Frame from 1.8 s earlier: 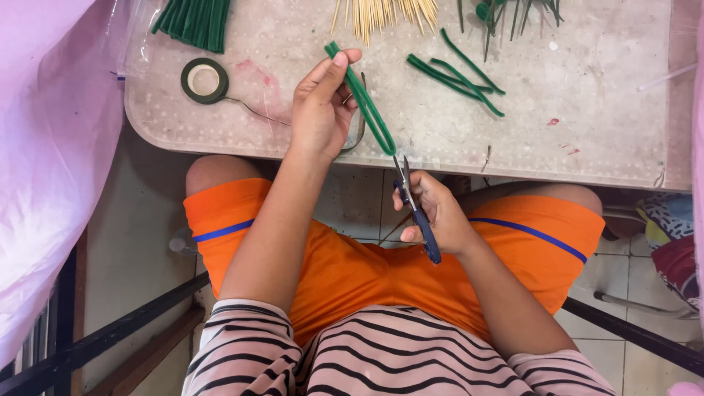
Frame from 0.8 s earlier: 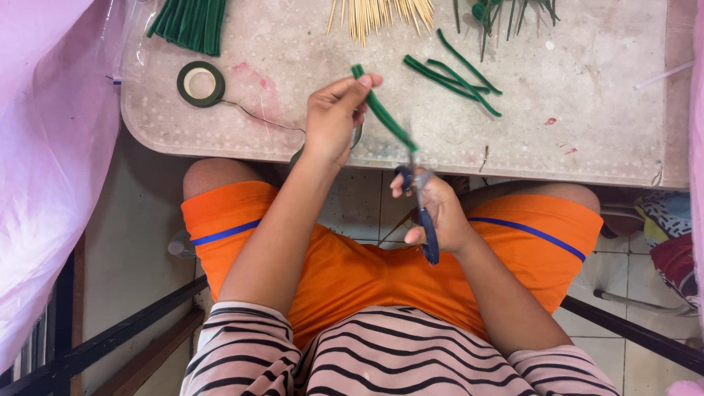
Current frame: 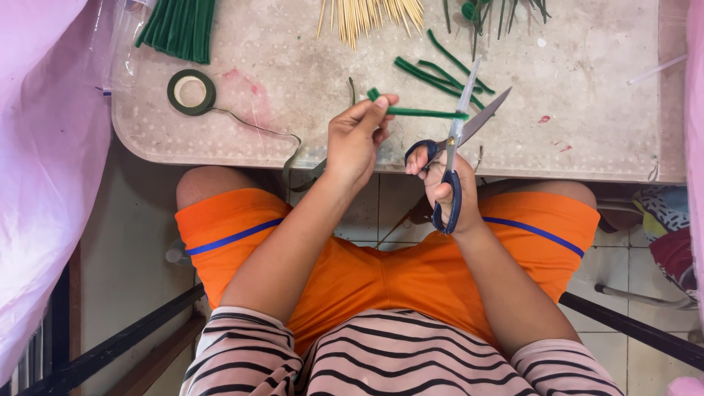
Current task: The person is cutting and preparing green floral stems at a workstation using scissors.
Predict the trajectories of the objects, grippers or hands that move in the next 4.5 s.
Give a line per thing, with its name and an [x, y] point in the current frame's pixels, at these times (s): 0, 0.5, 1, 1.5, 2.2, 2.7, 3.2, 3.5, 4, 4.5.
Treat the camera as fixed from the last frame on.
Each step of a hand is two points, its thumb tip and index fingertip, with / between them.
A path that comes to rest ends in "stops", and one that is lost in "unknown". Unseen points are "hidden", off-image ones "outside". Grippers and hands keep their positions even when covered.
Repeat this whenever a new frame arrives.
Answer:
scissors with dark blue handles: [452, 143] [436, 149] [535, 128] [550, 137] [638, 115] [634, 114] [626, 112] [545, 108] [551, 107] [551, 107]
green pipe cleaner stem: [416, 112] [399, 108] [386, 126] [446, 92] stops
green pipe cleaner stem: hidden hidden hidden hidden hidden hidden hidden [267, 62] [339, 93] [336, 143]
left hand: [384, 101]/[393, 96] [369, 91]/[378, 86] [364, 93]/[372, 97] [373, 79]/[374, 70] [142, 29]/[164, 26] [97, 1]/outside [61, 2]/outside [294, 106]/[293, 112] [371, 133]/[371, 133] [332, 120]/[341, 115]
right hand: [441, 188]/[417, 164] [422, 191]/[408, 176] [513, 148]/[484, 161] [527, 159]/[495, 155] [603, 119]/[575, 129] [597, 118]/[573, 129] [589, 117]/[566, 127] [527, 126]/[554, 134] [429, 157]/[439, 138] [373, 238]/[372, 240]

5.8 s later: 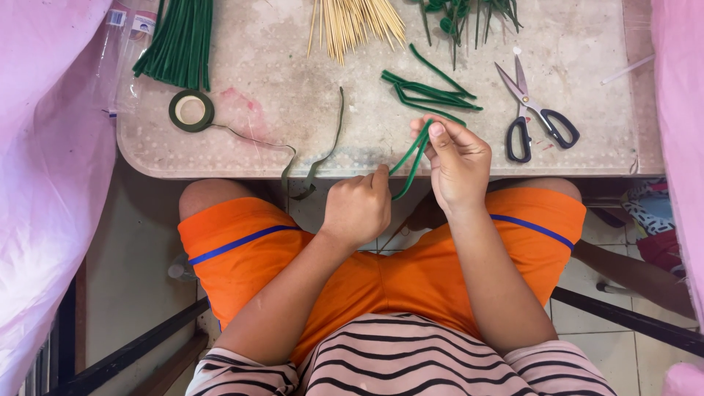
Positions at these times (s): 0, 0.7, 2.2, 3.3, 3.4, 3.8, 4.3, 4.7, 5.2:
green pipe cleaner stem: [411, 163] [408, 180] [401, 186] [401, 186] [400, 187] [410, 167] [455, 151] [408, 221] [368, 156]
left hand: [381, 188]/[383, 167] [408, 167]/[419, 170] [402, 174]/[410, 174] [396, 180]/[403, 180] [398, 180]/[405, 177] [404, 180]/[403, 190] [417, 203]/[398, 214] [415, 198]/[428, 184] [376, 156]/[387, 166]
right hand: [431, 125]/[428, 114] [405, 157]/[398, 155] [391, 162]/[387, 156] [390, 167]/[388, 159] [388, 168]/[388, 163] [417, 153]/[416, 150] [497, 119]/[487, 117] [410, 173]/[410, 175] [517, 126]/[524, 120]

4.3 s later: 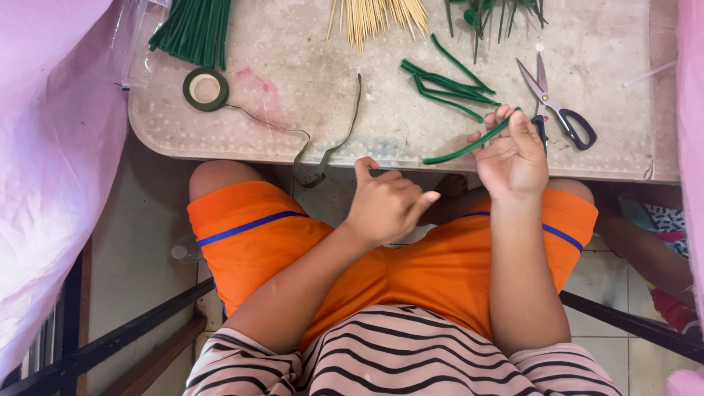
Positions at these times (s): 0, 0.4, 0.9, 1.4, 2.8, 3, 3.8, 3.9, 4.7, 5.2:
scissors with dark blue handles: [546, 105] [546, 105] [548, 105] [544, 102] [419, 167] [418, 166] [506, 117] [532, 109] [556, 105] [555, 111]
green pipe cleaner stem: [473, 145] [424, 213] [389, 145] [380, 128] [389, 119] [394, 121] [417, 160] [404, 144] [395, 126] [397, 115]
left hand: [434, 195]/[412, 206] [433, 189]/[448, 176] [395, 145]/[405, 156] [392, 138]/[399, 155] [396, 130]/[399, 155] [395, 137]/[401, 158] [387, 158]/[396, 159] [375, 147]/[385, 144] [349, 121]/[390, 95] [232, 44]/[215, 33]
right hand: [518, 115]/[509, 113] [425, 165]/[426, 168] [535, 124]/[543, 119] [539, 132]/[570, 115] [426, 197]/[402, 197] [422, 191]/[400, 201] [495, 132]/[471, 151] [507, 117]/[500, 138] [557, 128]/[570, 123] [562, 133]/[571, 124]

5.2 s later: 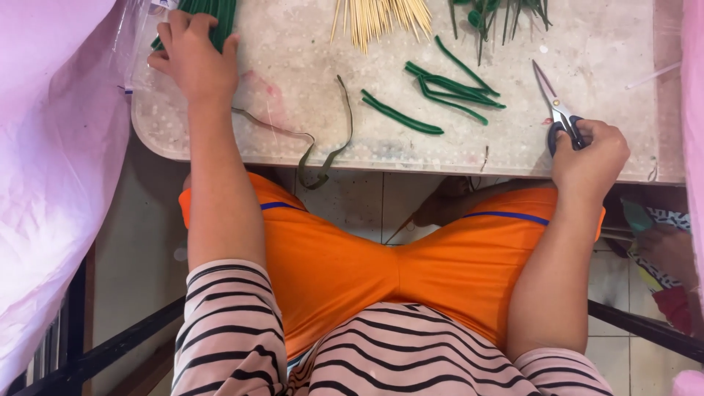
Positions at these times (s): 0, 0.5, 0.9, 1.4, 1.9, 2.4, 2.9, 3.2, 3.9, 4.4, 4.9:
green pipe cleaner stem: hidden hidden hidden outside [346, 89] [368, 128] [416, 169] [411, 165] [414, 157] [463, 153] [427, 198]
left hand: [233, 42]/[216, 31] [197, 31]/[206, 30] [203, 44]/[215, 36] [143, 24]/[167, 21] [377, 125]/[387, 126] [382, 144]/[387, 139] [399, 148]/[410, 150] [399, 163]/[402, 153] [415, 158]/[433, 159] [433, 173]/[424, 200] [424, 169]/[437, 148]
right hand: [565, 133]/[574, 123] [565, 136]/[574, 126] [565, 135]/[574, 126] [565, 134]/[574, 125] [406, 170]/[424, 137] [422, 225]/[420, 212] [421, 137]/[419, 129] [411, 140]/[408, 132] [414, 149]/[408, 148] [497, 119]/[490, 116] [453, 147]/[452, 149]

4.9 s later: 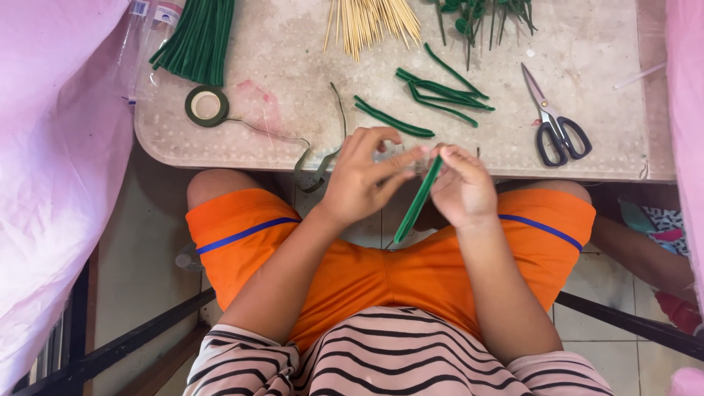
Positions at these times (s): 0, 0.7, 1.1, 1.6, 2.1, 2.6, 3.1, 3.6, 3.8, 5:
scissors with dark blue handles: [547, 112] [547, 114] [553, 116] [458, 149] [408, 157] [402, 161] [405, 159] [441, 131] [445, 134] [591, 137]
green pipe cleaner stem: [419, 199] [363, 123] [350, 129] [348, 113] [366, 115] [367, 104] [370, 97] [419, 123] [418, 126] [386, 135]
left hand: [413, 170]/[424, 149] [382, 139]/[384, 167] [381, 139]/[386, 163] [372, 124]/[381, 138] [368, 135]/[376, 135] [365, 125]/[370, 138] [367, 124]/[373, 143] [390, 154]/[397, 156] [392, 156]/[395, 164] [364, 131]/[378, 117]
right hand: [442, 149]/[442, 152] [549, 132]/[555, 128] [555, 144]/[569, 149] [462, 206]/[437, 173] [435, 205]/[393, 193] [421, 211]/[385, 199] [417, 205]/[386, 198] [466, 177]/[409, 174] [460, 166]/[419, 177] [567, 142]/[557, 130]

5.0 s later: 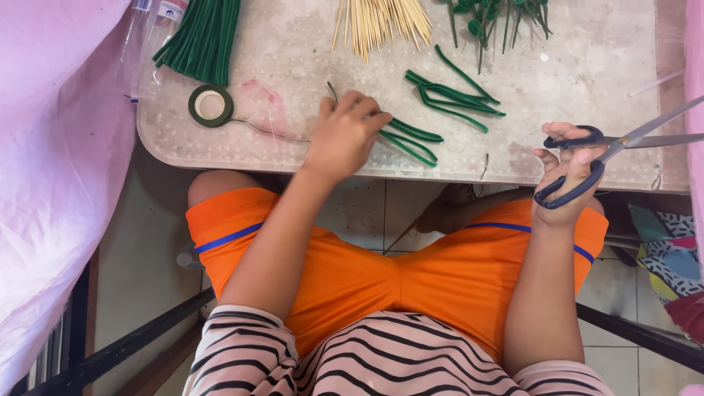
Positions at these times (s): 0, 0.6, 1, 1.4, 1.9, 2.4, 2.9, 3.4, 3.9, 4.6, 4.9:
scissors with dark blue handles: [611, 147] [590, 149] [579, 148] [566, 149] [557, 145] [501, 158] [481, 155] [516, 145] [525, 133] [511, 135] [500, 140]
green pipe cleaner stem: hidden hidden hidden hidden [200, 19] [261, 38] [335, 68] [385, 163] [437, 165] [443, 177] [437, 183]
left hand: [372, 132]/[387, 118] [220, 77]/[229, 78] [195, 74]/[206, 75] [202, 76]/[209, 80] [182, 47]/[184, 61] [316, 92]/[311, 90] [415, 141]/[420, 141] [368, 119]/[381, 123] [412, 168]/[413, 167] [429, 178]/[441, 151] [432, 153]/[447, 137]
right hand: [584, 150]/[572, 137] [550, 152]/[549, 137] [541, 155]/[540, 137] [530, 159]/[529, 138] [522, 158]/[519, 138] [452, 155]/[465, 154] [417, 156]/[433, 155] [460, 150]/[481, 149] [459, 128]/[475, 130] [444, 141]/[461, 139] [437, 149]/[453, 145]

